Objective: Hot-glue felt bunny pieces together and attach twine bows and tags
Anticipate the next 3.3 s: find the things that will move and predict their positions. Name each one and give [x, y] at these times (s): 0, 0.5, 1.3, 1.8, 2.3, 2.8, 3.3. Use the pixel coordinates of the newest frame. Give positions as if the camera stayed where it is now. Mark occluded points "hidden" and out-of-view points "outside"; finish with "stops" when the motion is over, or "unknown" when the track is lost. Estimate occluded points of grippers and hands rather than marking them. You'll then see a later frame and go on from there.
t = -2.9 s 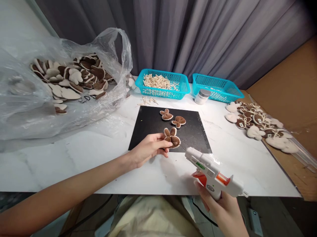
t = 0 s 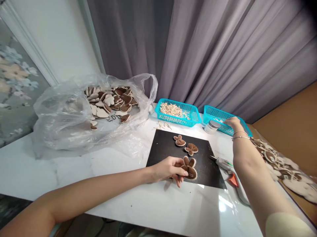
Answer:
bunch of small white tags: hidden [227, 112] [168, 144] stops
single small white tag: hidden hidden hidden hidden [203, 131] [201, 144] [206, 178]

